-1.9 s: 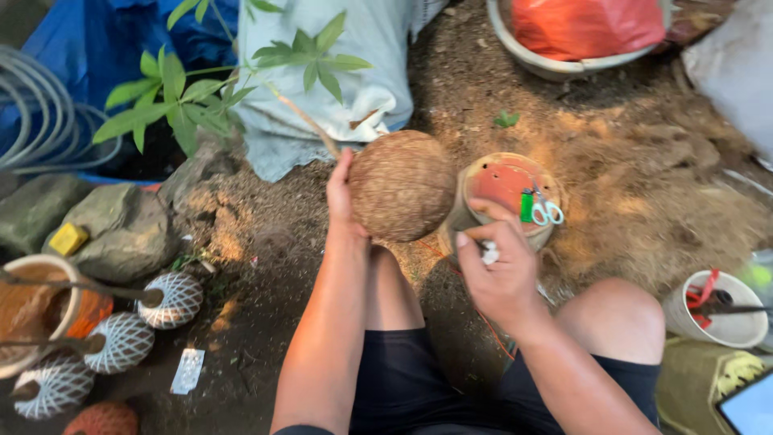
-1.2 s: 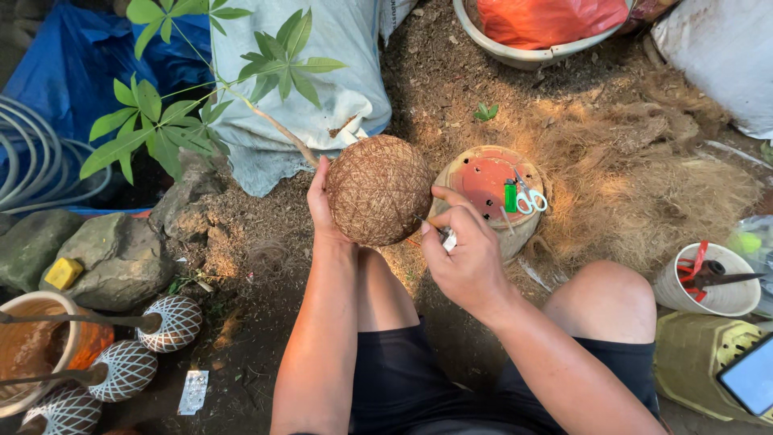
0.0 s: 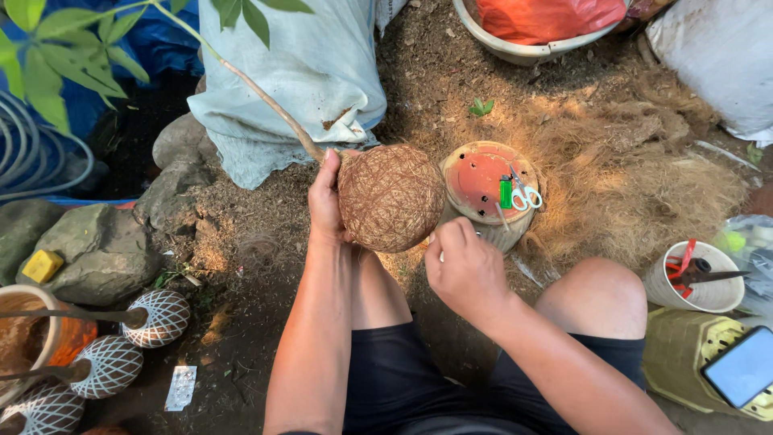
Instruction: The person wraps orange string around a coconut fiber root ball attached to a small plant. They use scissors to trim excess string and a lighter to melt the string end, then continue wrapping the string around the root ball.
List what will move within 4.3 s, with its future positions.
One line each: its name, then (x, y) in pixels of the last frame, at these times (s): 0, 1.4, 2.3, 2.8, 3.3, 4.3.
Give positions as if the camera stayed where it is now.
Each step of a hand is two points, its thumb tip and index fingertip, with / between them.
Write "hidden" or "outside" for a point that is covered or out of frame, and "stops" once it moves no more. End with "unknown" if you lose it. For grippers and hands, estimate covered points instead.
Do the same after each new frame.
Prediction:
small plant with coconut fiber root ball: (390, 198) (388, 204) (398, 214) (417, 177) (505, 120) (653, 39)
white thread spool: (441, 256) (443, 256) (431, 255) (451, 228) (474, 209) (544, 152)
left hand: (327, 151)/(357, 155) (331, 154)/(359, 158) (349, 159)/(381, 167) (379, 98)/(395, 119) outside (549, 245)/(476, 136)
right hand: (435, 241)/(444, 241) (449, 271)/(470, 187) (432, 271)/(444, 188) (520, 189)/(473, 154) (652, 101)/(535, 62) outside

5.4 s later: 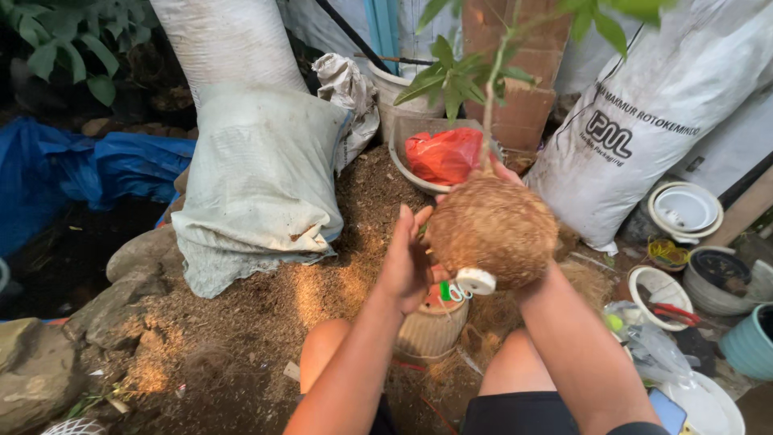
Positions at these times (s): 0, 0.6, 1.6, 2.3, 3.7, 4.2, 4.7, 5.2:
small plant with coconut fiber root ball: (492, 233) (376, 254) (346, 284) (341, 285) (349, 282) (352, 282) (356, 285) (350, 280)
white thread spool: (475, 282) (399, 298) (384, 309) (415, 321) (408, 319) (406, 319) stops
left hand: (403, 210)/(436, 208) (327, 250)/(355, 234) (322, 241)/(332, 250) (321, 242)/(326, 247) (330, 238)/(331, 245) (329, 238)/(334, 244) (335, 237)/(340, 244) (328, 237)/(333, 244)
right hand: (500, 165)/(478, 179) (442, 231)/(422, 215) (371, 320)/(393, 302) (398, 311)/(408, 315) (398, 307)/(405, 311) (397, 307)/(403, 309) (396, 310)/(399, 312) (397, 334)/(392, 313)

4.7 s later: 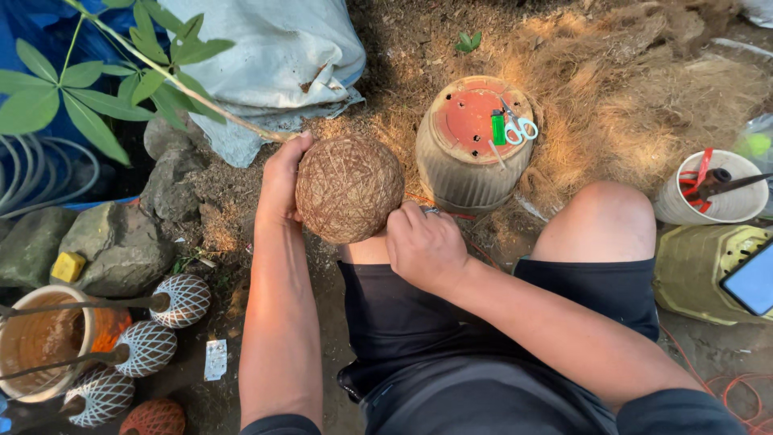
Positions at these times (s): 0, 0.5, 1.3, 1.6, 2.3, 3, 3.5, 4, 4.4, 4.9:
small plant with coconut fiber root ball: (349, 187) (343, 180) (341, 193) (341, 195) (345, 198) (356, 215) (362, 183) (370, 63) outside (412, 77)
white thread spool: (403, 235) (401, 234) (388, 234) (384, 237) (382, 239) (382, 265) (385, 247) (397, 169) (412, 71) hidden
left hand: (305, 132)/(319, 136) (299, 130)/(313, 135) (304, 139)/(321, 145) (302, 139)/(319, 146) (312, 140)/(328, 147) (339, 145)/(352, 145) (347, 90)/(352, 98) outside (240, 34)/(353, 30) (335, 100)/(411, 78)
right hand: (393, 222)/(398, 223) (394, 254)/(389, 226) (393, 252)/(379, 177) (392, 257)/(379, 179) (393, 265)/(390, 185) (385, 265)/(374, 212) (401, 261)/(409, 138) (495, 15)/outside outside (500, 38)/outside

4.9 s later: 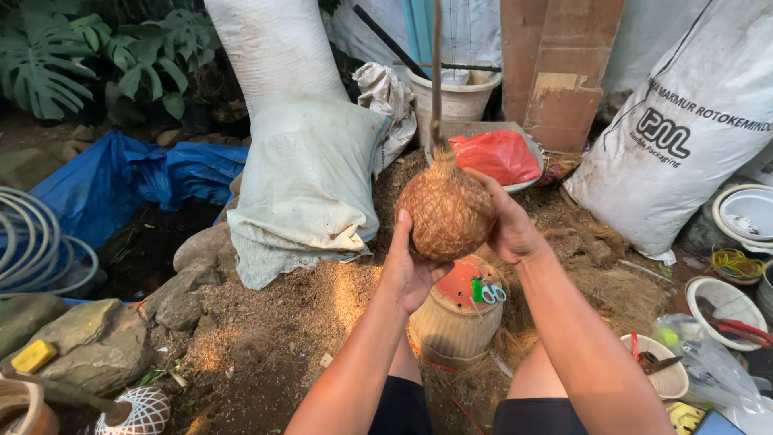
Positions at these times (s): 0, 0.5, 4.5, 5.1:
small plant with coconut fiber root ball: (444, 213) (424, 249) hidden hidden
orange string: hidden hidden (510, 434) outside
left hand: (401, 215)/(437, 217) (394, 250)/(409, 246) unknown
right hand: (497, 198)/(466, 175) (454, 243)/(444, 211) outside outside

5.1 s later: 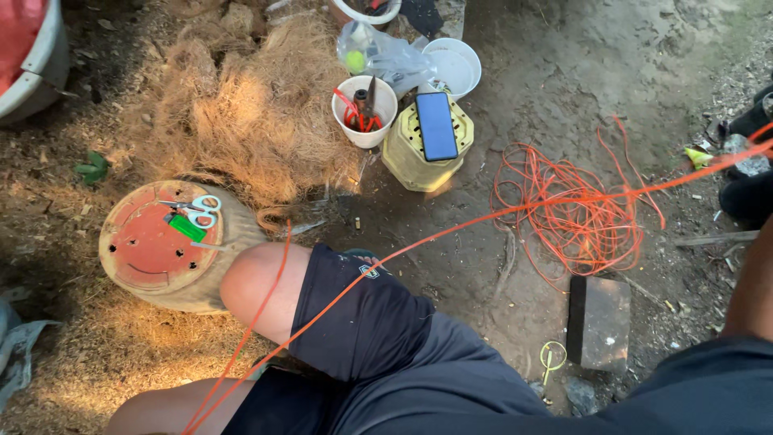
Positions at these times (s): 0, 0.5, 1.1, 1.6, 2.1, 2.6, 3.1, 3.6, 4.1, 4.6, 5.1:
orange string: (386, 260) (344, 282) outside (307, 426) (243, 349) outside (361, 410) (277, 413) outside outside outside
right hand: (611, 229)/(611, 224) (536, 231)/(537, 224) (320, 252)/(284, 240) (317, 217)/(315, 209) (171, 128)/(145, 110) outside outside outside outside outside (169, 233)/(173, 228)

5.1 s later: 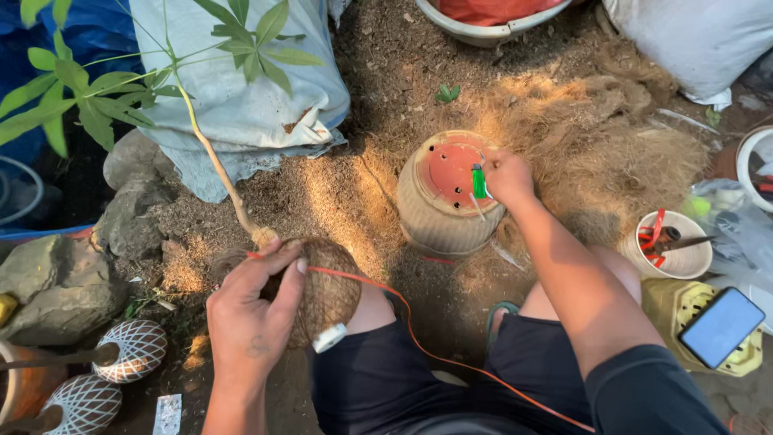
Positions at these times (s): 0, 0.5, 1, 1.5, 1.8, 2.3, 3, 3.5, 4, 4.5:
small plant with coconut fiber root ball: (312, 290) (315, 285) (323, 291) (317, 298) (317, 301) (327, 294) (333, 283) (337, 283) stops
white thread spool: (329, 337) (334, 328) (337, 339) (339, 343) (339, 346) (348, 338) (354, 321) stops
orange string: (405, 304) (393, 292) (414, 347) (406, 369) (403, 374) (416, 362) (426, 387) (444, 392) stops
green lighter: (478, 182) (471, 169) (381, 246) (371, 250) (395, 223) (414, 227) (439, 234) (414, 224) (422, 245) (414, 242)
translucent glue stick: (478, 208) (478, 208) (478, 208) (478, 208) (478, 208) (478, 208) (387, 234) (371, 238) (373, 234) (374, 230)
left hand: (299, 265)/(293, 247) (290, 256)/(299, 241) (320, 251)/(312, 245) (325, 256)/(315, 254) (326, 256)/(317, 257) (342, 258)/(325, 242) (347, 223)/(345, 237) (359, 244)/(354, 234) (352, 237)/(350, 230) (351, 234)/(350, 226)
right hand: (481, 161)/(482, 160) (465, 175)/(480, 164) (349, 261)/(342, 247) (338, 249)/(340, 250) (366, 213)/(368, 217) (498, 202)/(509, 200) (411, 250)/(406, 238) (382, 241)/(380, 233) (421, 232)/(415, 216) (417, 225)/(400, 230)

